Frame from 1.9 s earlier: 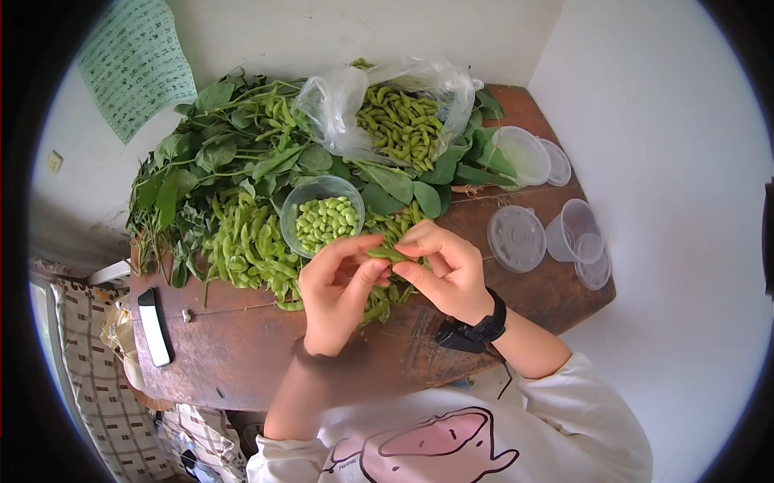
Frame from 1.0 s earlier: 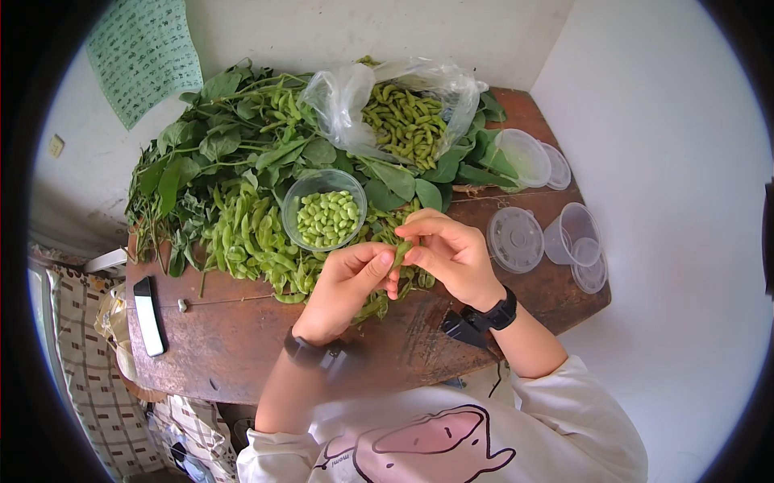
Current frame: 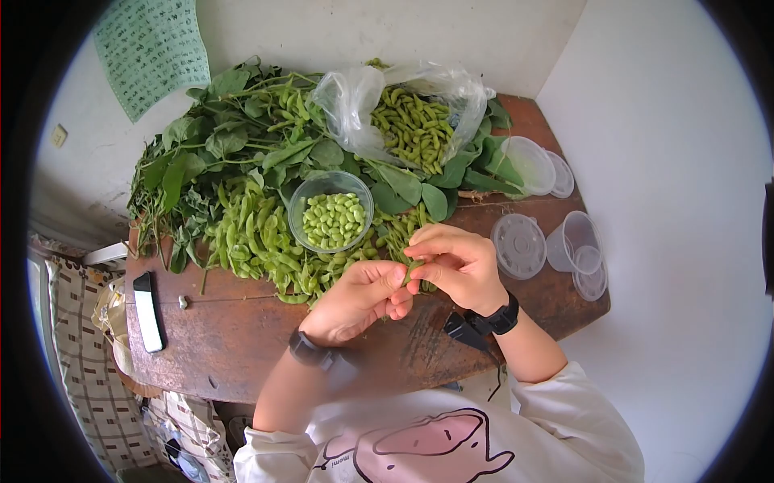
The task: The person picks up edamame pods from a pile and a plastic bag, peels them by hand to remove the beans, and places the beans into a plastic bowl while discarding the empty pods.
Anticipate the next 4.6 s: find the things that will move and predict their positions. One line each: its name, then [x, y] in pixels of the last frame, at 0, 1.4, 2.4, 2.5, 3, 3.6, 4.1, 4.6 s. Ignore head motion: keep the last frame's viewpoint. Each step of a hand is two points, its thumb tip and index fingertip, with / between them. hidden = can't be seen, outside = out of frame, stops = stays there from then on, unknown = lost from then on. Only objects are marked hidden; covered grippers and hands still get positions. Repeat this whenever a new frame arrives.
green edamame pod: [410, 268] hidden hidden hidden hidden [384, 237] [399, 247] [421, 246]
left hand: [398, 267]/[413, 290] [386, 260]/[381, 249] [385, 259]/[384, 259] [389, 260]/[387, 259] [381, 252]/[374, 239] [373, 250]/[360, 243] [396, 261]/[389, 264] [400, 269]/[407, 263]
right hand: [416, 275]/[408, 253] [414, 260]/[413, 213] [406, 271]/[404, 252] [405, 270]/[406, 252] [401, 212]/[399, 196] [399, 249]/[391, 233] [415, 257]/[415, 249] [430, 250]/[427, 235]

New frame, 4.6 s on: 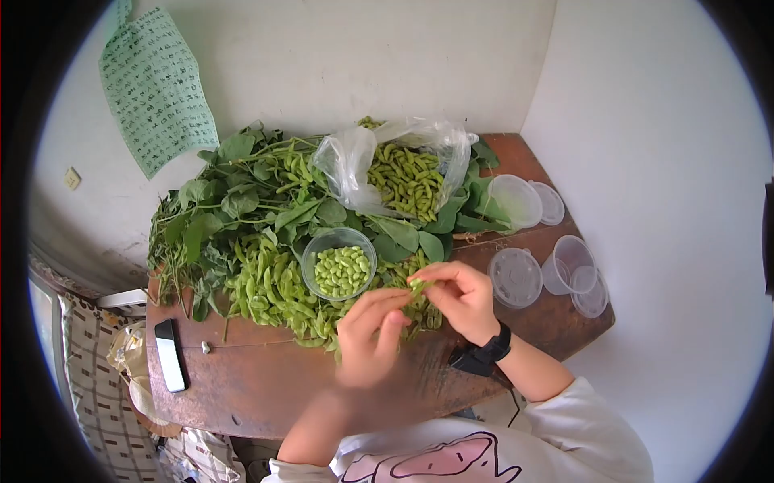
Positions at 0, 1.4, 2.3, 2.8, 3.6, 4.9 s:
green edamame pod: [417, 287] [428, 273] [418, 251] stops
left hand: [400, 309]/[406, 303] [339, 275]/[322, 262] [304, 288]/[348, 291] [318, 286]/[355, 296] [379, 284]/[384, 287] [356, 294]/[367, 288]
right hand: [426, 290]/[422, 278] [443, 276]/[420, 261] [408, 183]/[405, 178] [391, 169]/[393, 166] [427, 173]/[421, 167] [413, 179]/[405, 175]

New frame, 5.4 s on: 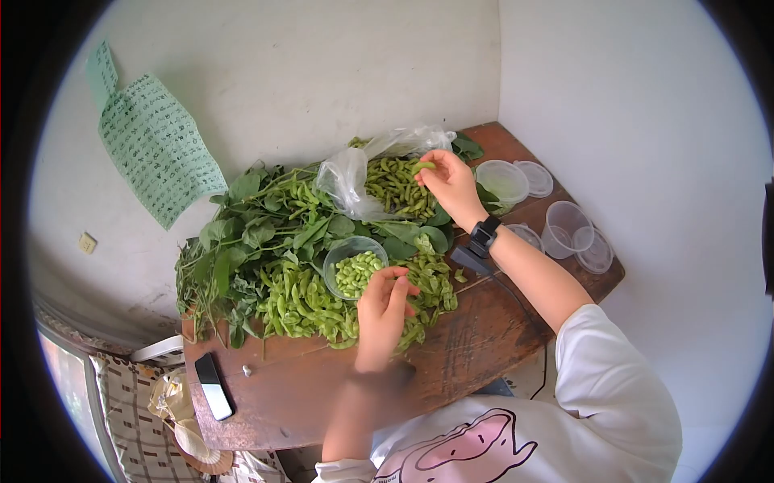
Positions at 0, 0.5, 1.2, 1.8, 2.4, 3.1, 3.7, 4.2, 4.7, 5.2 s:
green edamame pod: [422, 167] [421, 198] [419, 254] [415, 283] [420, 289] [418, 289] [415, 288] [409, 285] [410, 287] [397, 289]
left hand: [402, 279]/[405, 271] [390, 280]/[397, 275] [389, 282]/[413, 280] [410, 289]/[428, 296] [415, 299]/[425, 306] [415, 300]/[419, 304] [416, 295]/[412, 289] [407, 296]/[399, 292] [403, 296]/[395, 292] [387, 295]/[386, 292]
right hand: [425, 171]/[420, 159] [432, 171]/[431, 163] [428, 254]/[418, 248] [422, 283]/[410, 275] [426, 298]/[412, 286] [420, 298]/[402, 269] [421, 296]/[428, 267] [417, 291]/[411, 259] [416, 292]/[403, 283] [412, 263]/[407, 253]

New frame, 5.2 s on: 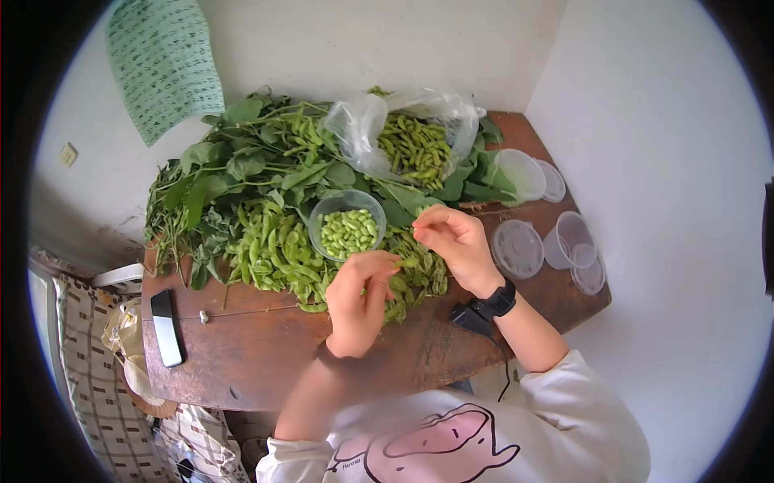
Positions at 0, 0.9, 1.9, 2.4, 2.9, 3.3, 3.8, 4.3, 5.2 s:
green edamame pod: [397, 262] [390, 256] [399, 257] [405, 257] [396, 250] [400, 254] [403, 261] [410, 271] [402, 268]
left hand: [383, 266]/[383, 263] [393, 262]/[385, 250] [397, 266]/[395, 259] [399, 265]/[397, 258] [388, 260]/[381, 244] [394, 266]/[391, 247] [394, 262]/[396, 253] [402, 269]/[401, 265] [396, 264]/[395, 263]
right hand: [418, 236]/[414, 224] [410, 253]/[407, 241] [409, 258]/[399, 247] [413, 249]/[399, 243] [407, 242]/[396, 240] [408, 252]/[402, 237] [409, 251]/[400, 251] [419, 254]/[406, 259] [413, 265]/[403, 255]

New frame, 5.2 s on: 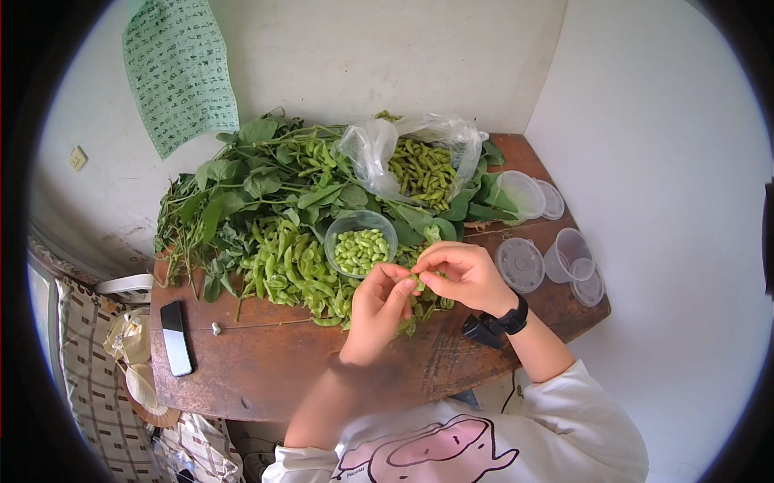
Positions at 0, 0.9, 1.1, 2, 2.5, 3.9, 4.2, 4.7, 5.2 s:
left hand: [409, 279]/[408, 278] [409, 277]/[401, 267] [406, 278]/[393, 259] [409, 280]/[403, 259] [408, 282]/[404, 261] [421, 285]/[429, 290] [423, 289]/[431, 297] [426, 297]/[434, 302] [425, 286]/[429, 278]
right hand: [425, 279]/[416, 270] [381, 234]/[377, 222] [407, 218]/[406, 219] [423, 157]/[425, 160] [417, 160]/[424, 159] [433, 275]/[420, 268] [434, 282]/[424, 276] [436, 290]/[429, 284] [431, 278]/[421, 243]

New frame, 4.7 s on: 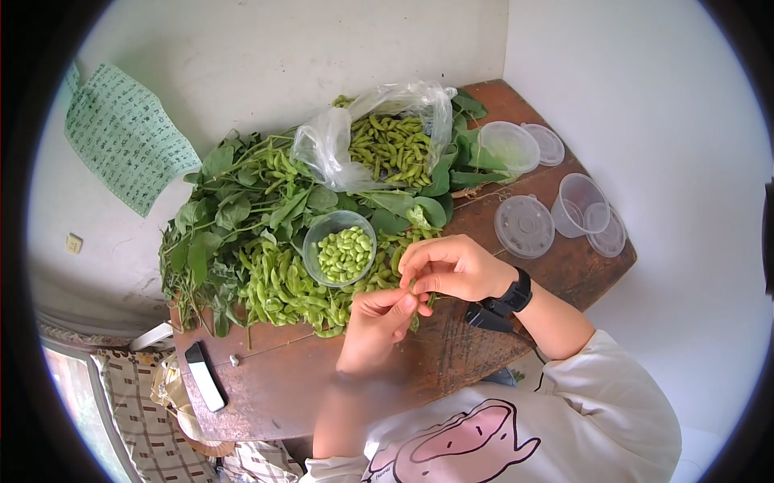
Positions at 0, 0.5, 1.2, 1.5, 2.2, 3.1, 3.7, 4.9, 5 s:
green edamame pod: [411, 287] [405, 274] [396, 271] [358, 250] [328, 234] [324, 237] [323, 239] [323, 243] [323, 246]
left hand: [411, 297]/[424, 298] [406, 286]/[412, 274] [400, 284]/[395, 275] [366, 262]/[361, 258] [332, 246]/[329, 249] [321, 246]/[321, 245] [325, 247]/[318, 235] [323, 250]/[318, 248] [319, 251]/[315, 246]
right hand: [418, 290]/[407, 285] [412, 276]/[389, 240] [407, 276]/[386, 243] [368, 253]/[339, 214] [336, 237]/[335, 227] [333, 238]/[334, 231] [334, 239]/[333, 229] [332, 251]/[323, 238] [335, 252]/[320, 235]

